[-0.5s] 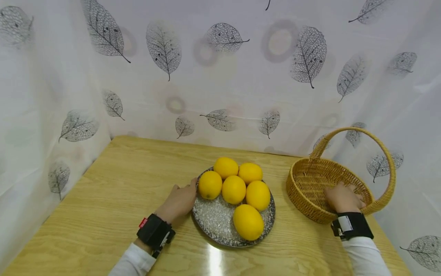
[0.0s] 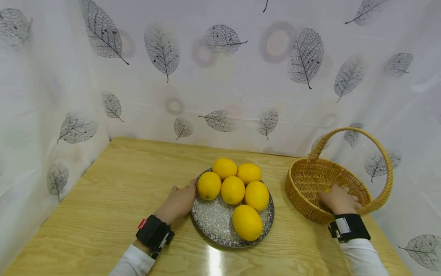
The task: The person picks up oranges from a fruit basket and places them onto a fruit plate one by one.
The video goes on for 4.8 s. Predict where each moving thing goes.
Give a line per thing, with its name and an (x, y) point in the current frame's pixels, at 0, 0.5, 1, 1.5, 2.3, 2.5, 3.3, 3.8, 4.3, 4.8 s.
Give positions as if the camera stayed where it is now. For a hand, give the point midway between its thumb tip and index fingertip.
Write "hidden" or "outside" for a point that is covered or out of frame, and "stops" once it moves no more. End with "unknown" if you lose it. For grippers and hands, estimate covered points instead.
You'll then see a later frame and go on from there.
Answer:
orange: (331, 194) (324, 191) (316, 188) (311, 186) (305, 179) (302, 178) (282, 180) (248, 191) (219, 205) (213, 212)
right hand: (328, 189) (324, 187) (316, 186) (310, 184) (304, 174) (301, 172) (279, 174) (242, 186) (211, 202) (204, 209)

